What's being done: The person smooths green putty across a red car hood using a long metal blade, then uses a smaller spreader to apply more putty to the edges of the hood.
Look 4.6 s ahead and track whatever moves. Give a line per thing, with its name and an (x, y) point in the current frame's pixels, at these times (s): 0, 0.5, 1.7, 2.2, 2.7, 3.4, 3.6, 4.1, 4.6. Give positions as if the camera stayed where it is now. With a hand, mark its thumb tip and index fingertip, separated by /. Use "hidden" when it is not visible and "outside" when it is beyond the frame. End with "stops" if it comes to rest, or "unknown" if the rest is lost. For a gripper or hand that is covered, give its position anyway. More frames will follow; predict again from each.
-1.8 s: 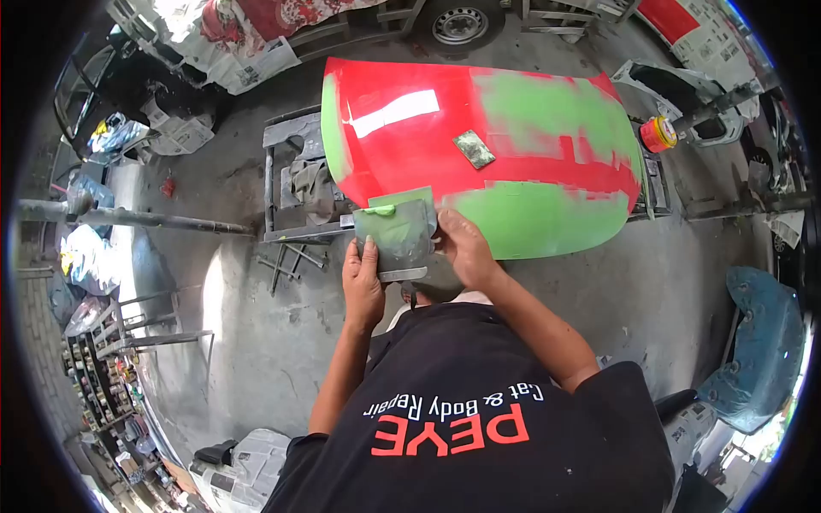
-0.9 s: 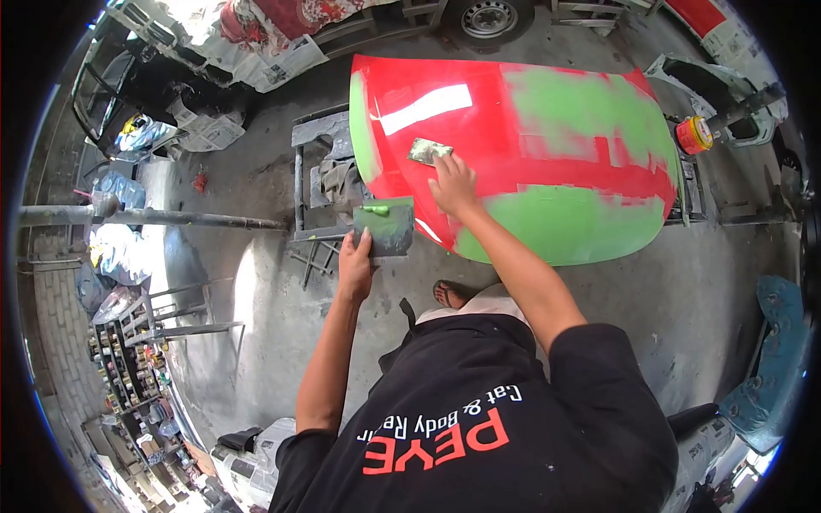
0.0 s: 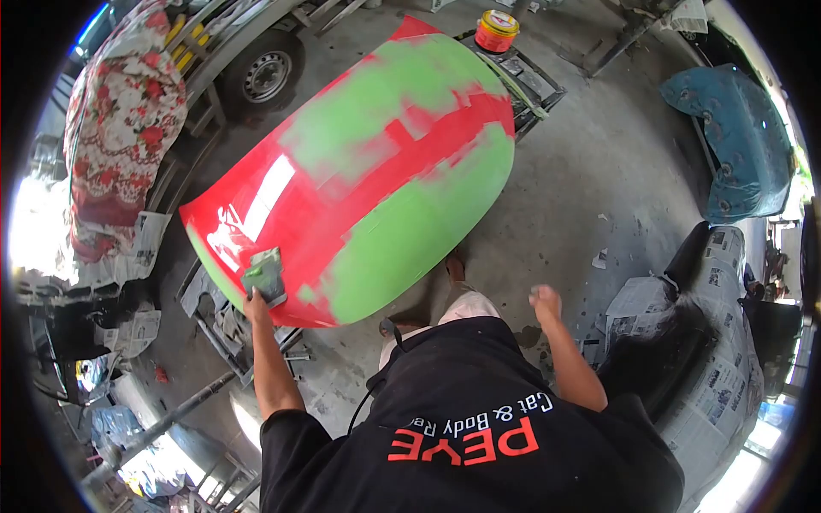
long metal blade: (516, 87) (514, 82) (534, 105) (369, 338) (387, 345) (370, 212) (371, 214) (374, 217) (390, 240)
left hand: (252, 283)/(254, 287) (279, 327)/(267, 331) (454, 185)/(451, 191) (266, 365)/(255, 354) (338, 391)/(319, 381) (348, 233)/(345, 228) (347, 234)/(343, 230) (348, 243)/(347, 233) (367, 268)/(367, 256)
right hand: (531, 295)/(533, 290) (531, 115)/(538, 115) (544, 155)/(540, 143) (438, 334)/(404, 328) (438, 312)/(416, 311) (412, 182)/(397, 186) (411, 180)/(394, 186) (416, 185)/(398, 190) (441, 208)/(413, 209)

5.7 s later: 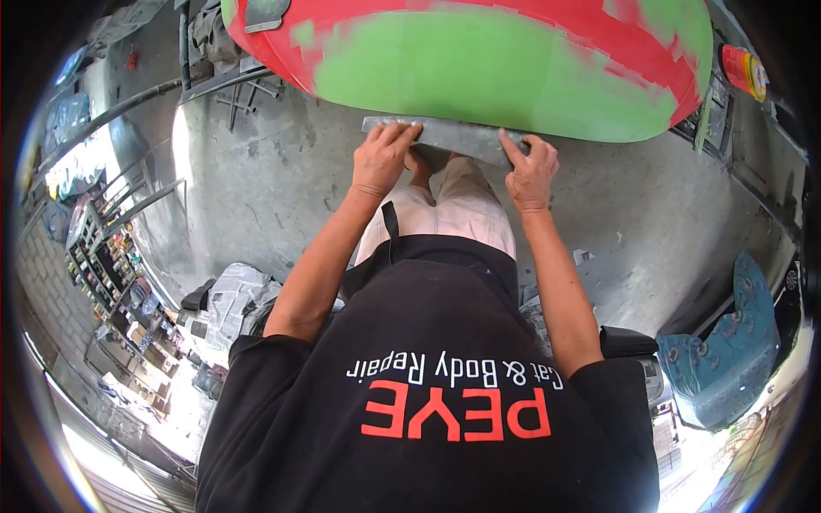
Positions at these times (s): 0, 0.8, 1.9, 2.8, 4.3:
long metal blade: (449, 136) (478, 6) (470, 44) (457, 107) outside
left hand: (402, 143)/(417, 124) (416, 6)/outside (417, 44)/(427, 28) (408, 111)/(423, 92) outside
right hand: (521, 166)/(501, 135) (563, 36)/(535, 11) (553, 76)/(530, 47) (536, 144)/(514, 104) (569, 23)/(540, 0)

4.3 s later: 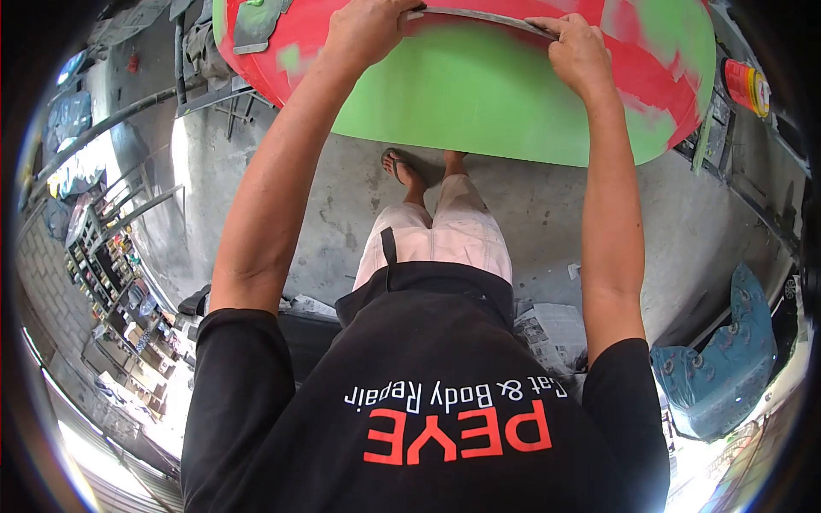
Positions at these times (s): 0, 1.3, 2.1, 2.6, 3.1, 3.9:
long metal blade: (467, 17) (454, 90) (446, 151) (450, 199) (561, 122) (585, 53)
left hand: (417, 14)/(416, 3) (399, 95)/(412, 76) (394, 155)/(410, 137) (404, 203)/(418, 192) (515, 115)/(537, 108) (547, 40)/(559, 34)
right hand: (563, 45)/(534, 20) (542, 122)/(519, 90) (522, 180)/(502, 147) (516, 227)/(498, 201) (626, 171)/(612, 138) (645, 93)/(625, 65)

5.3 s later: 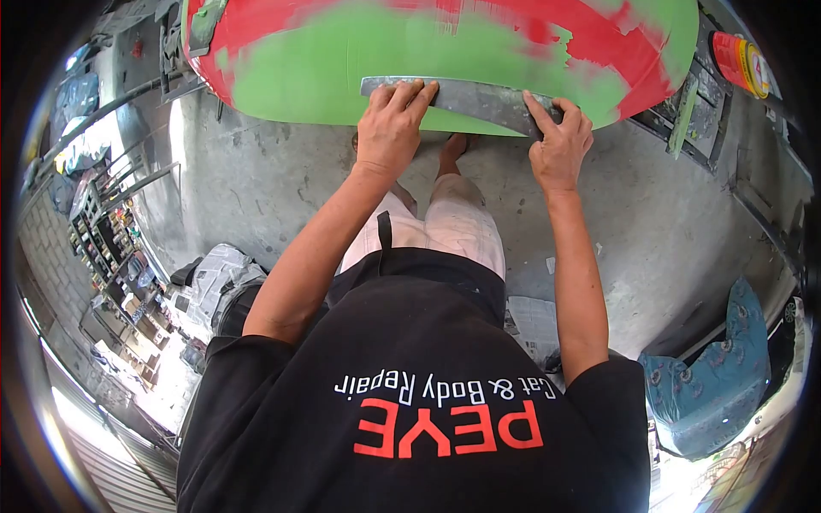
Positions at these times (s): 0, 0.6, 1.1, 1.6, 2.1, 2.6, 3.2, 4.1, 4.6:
long metal blade: (467, 99) (465, 128) (455, 25) (473, 24) (483, 45) (478, 13) (475, 15) (468, 103) (466, 140)
left hand: (407, 109)/(434, 84) (407, 139)/(431, 114) (384, 29)/(408, 8) (414, 29)/(437, 7) (425, 51)/(452, 30) (421, 14)/outside (417, 13)/(439, 4) (411, 111)/(433, 87) (416, 148)/(431, 126)
right hand: (548, 138)/(526, 97) (546, 163)/(525, 125) (534, 59)/(510, 30) (570, 60)/(544, 32) (570, 86)/(544, 54) (573, 54)/(544, 23) (574, 59)/(544, 28) (551, 139)/(526, 99) (535, 165)/(512, 134)

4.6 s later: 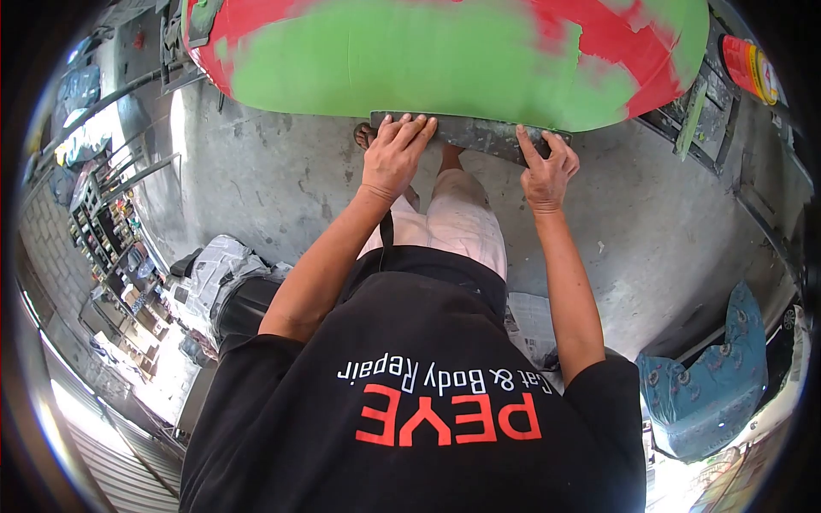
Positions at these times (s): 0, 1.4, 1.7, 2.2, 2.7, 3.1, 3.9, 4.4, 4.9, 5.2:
long metal blade: (471, 133) (498, 1) (488, 30) (482, 79) (482, 120) (473, 141) (449, 176) (359, 169) (200, 160) (152, 170)
left hand: (419, 141)/(434, 119) outside (424, 35)/(452, 16) (422, 88)/(447, 67) (419, 127)/(442, 106) (422, 147)/(439, 128) (396, 181)/(412, 164) (282, 199)/(287, 188) (202, 208)/(208, 199) (165, 214)/(169, 205)
right hand: (541, 161)/(518, 129) (593, 51)/(565, 14) (582, 76)/(558, 40) (566, 120)/(546, 81) (553, 151)/(532, 112) (544, 166)/(524, 133) (529, 191)/(499, 176) (472, 147)/(439, 104) (279, 118)/(276, 100) (202, 67)/(219, 32)

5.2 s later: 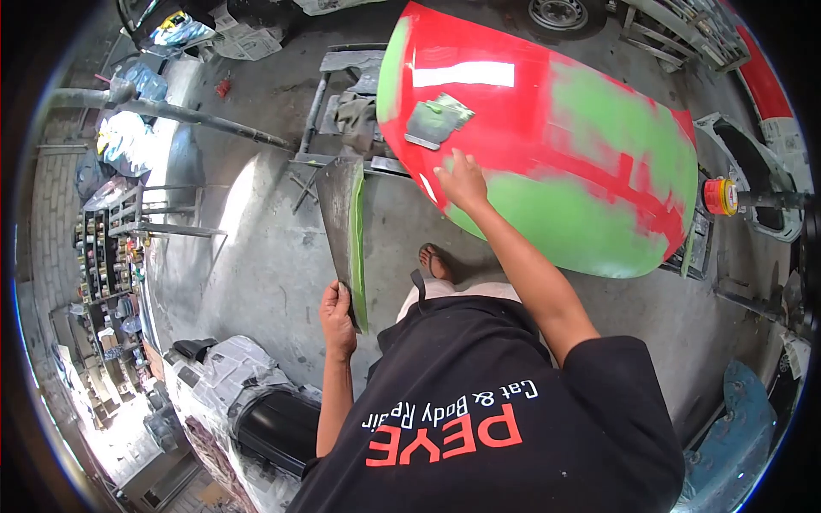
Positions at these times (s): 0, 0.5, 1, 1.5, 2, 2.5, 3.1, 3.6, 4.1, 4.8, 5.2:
square metal putty spreader: (430, 126) (430, 126) (433, 124) (441, 129) (444, 130) (392, 128) (341, 153) (297, 262) (338, 279) (405, 123) (328, 213)
long metal blade: (344, 233) (309, 246) (308, 211) (320, 190) (316, 199) (319, 203) (312, 197) (281, 160) (259, 144) (325, 192) (307, 178)
left hand: (343, 286)/(350, 279) (312, 297)/(317, 292) (298, 263)/(306, 259) (306, 244)/(315, 238) (298, 248)/(307, 240) (295, 253)/(303, 245) (287, 260)/(294, 254) (272, 225)/(284, 215) (255, 214)/(266, 200) (295, 264)/(303, 261) (289, 239)/(301, 235)
right hand: (436, 170)/(456, 150) (412, 136)/(460, 128) (437, 136)/(454, 130) (452, 137)/(462, 129) (454, 131)/(462, 119) (419, 102)/(405, 85) (342, 132)/(326, 109) (313, 236)/(298, 219) (331, 254)/(332, 249) (419, 86)/(422, 68) (346, 183)/(334, 165)

